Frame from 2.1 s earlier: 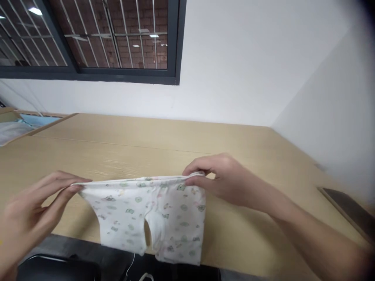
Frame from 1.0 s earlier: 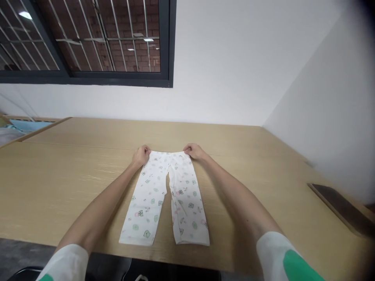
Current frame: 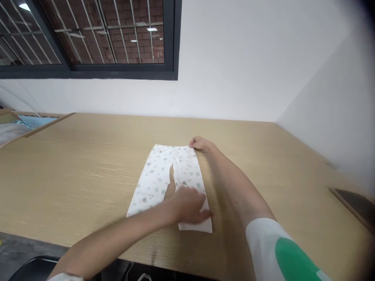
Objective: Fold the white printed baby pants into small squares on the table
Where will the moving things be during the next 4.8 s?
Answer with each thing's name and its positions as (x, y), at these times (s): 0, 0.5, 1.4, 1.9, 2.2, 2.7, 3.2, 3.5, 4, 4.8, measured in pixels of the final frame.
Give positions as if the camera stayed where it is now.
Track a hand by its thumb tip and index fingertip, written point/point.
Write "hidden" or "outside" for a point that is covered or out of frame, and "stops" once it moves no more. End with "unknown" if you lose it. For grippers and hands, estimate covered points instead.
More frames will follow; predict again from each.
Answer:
white printed baby pants: (170, 182) (169, 182) (153, 187) (149, 187) (152, 177) (152, 186) (155, 186) (160, 190) (162, 205) (163, 179)
left hand: (212, 210)/(197, 207) (214, 230)/(203, 234) (128, 217)/(127, 229) (142, 228)/(142, 212) (151, 238)/(150, 222) (153, 239)/(153, 216) (157, 240)/(159, 216) (155, 249)/(160, 228) (147, 266)/(158, 264) (153, 159)/(154, 161)
right hand: (190, 148)/(190, 147) (190, 149)/(190, 147) (158, 142)/(157, 137) (127, 170)/(125, 162) (125, 233)/(113, 215) (148, 170)/(145, 159) (156, 153)/(152, 145) (157, 172)/(152, 165) (177, 277)/(169, 262) (171, 159)/(169, 157)

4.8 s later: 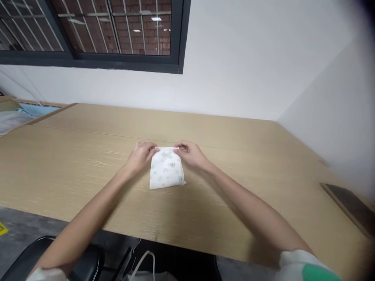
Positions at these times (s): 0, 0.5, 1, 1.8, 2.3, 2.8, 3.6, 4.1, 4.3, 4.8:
white printed baby pants: (166, 169) (168, 167) (167, 163) (167, 170) (165, 164) (166, 156) (169, 152) (166, 154) (167, 154) (168, 151)
left hand: (158, 149)/(158, 151) (165, 151)/(163, 150) (176, 200)/(176, 186) (175, 198)/(173, 181) (154, 183)/(157, 182) (159, 166)/(157, 164) (167, 154)/(164, 142) (171, 165)/(162, 149) (171, 164)/(161, 149) (159, 155)/(162, 150)
right hand: (174, 150)/(173, 148) (172, 146)/(170, 142) (151, 201)/(138, 191) (160, 161)/(155, 150) (169, 172)/(167, 166) (177, 161)/(175, 163) (169, 149)/(168, 138) (170, 157)/(169, 146) (172, 159)/(171, 147) (177, 154)/(172, 146)

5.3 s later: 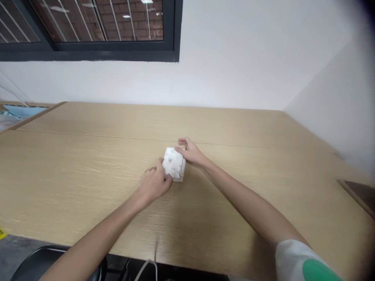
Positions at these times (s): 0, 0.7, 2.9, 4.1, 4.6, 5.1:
white printed baby pants: (174, 164) (172, 163) outside (104, 256) (163, 202) (165, 179)
left hand: (167, 173)/(163, 160) (181, 190)/(181, 179) unknown
right hand: (174, 148)/(177, 141) (167, 172)/(160, 166) outside/(30, 280) (146, 219)/(148, 208) (189, 145)/(187, 144) (187, 139)/(183, 139)

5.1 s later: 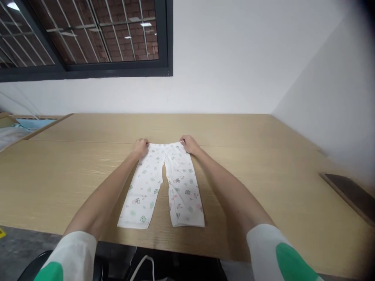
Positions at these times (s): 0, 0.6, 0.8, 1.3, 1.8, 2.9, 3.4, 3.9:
white printed baby pants: (163, 180) (164, 179) (164, 180) (155, 180) (148, 186) (148, 178) (146, 185) (149, 184)
left hand: (148, 144)/(149, 145) (211, 226)/(199, 215) (205, 219)/(198, 219) (162, 210)/(165, 202) (121, 220)/(126, 218) (140, 239)/(143, 223) (139, 239)/(144, 217) (141, 240)/(150, 218)
right hand: (183, 142)/(180, 143) (182, 143)/(182, 141) (182, 143)/(183, 142) (170, 135)/(172, 131) (149, 141)/(150, 137) (123, 220)/(115, 202) (137, 173)/(135, 163) (144, 155)/(145, 144)

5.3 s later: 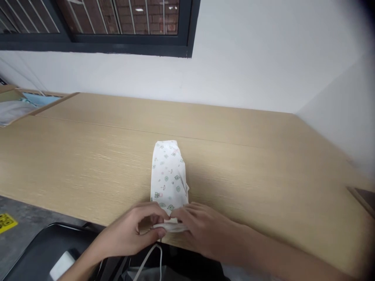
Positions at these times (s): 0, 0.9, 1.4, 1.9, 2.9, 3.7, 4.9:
white printed baby pants: (169, 183) (168, 159) (169, 158) (169, 160) (168, 159) (168, 146) (166, 146)
left hand: (163, 231)/(167, 221) (162, 142)/(159, 140) (181, 197)/(174, 181) (181, 197)/(174, 174) (156, 178)/(158, 175) (159, 143)/(156, 137) (170, 157)/(156, 140)
right hand: (186, 228)/(173, 226) (173, 140)/(172, 137) (149, 193)/(136, 184) (156, 164)/(150, 154) (175, 173)/(171, 162) (178, 137)/(178, 136) (169, 152)/(170, 139)

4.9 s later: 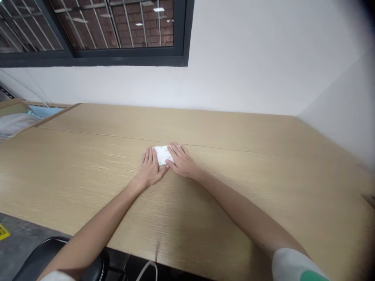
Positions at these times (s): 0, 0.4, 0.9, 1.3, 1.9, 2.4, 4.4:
white printed baby pants: (163, 155) (167, 154) (170, 151) (172, 159) (170, 158) (173, 159) (61, 244)
left hand: (168, 166)/(154, 149) (168, 166)/(163, 150) (164, 156)/(162, 151) (166, 164)/(164, 156) (180, 182)/(179, 171) (169, 164)/(168, 163) unknown
right hand: (166, 161)/(168, 148) (175, 164)/(170, 148) (176, 143)/(181, 133) (179, 140)/(182, 133) (169, 163)/(162, 157) (181, 148)/(180, 139) outside/(59, 242)

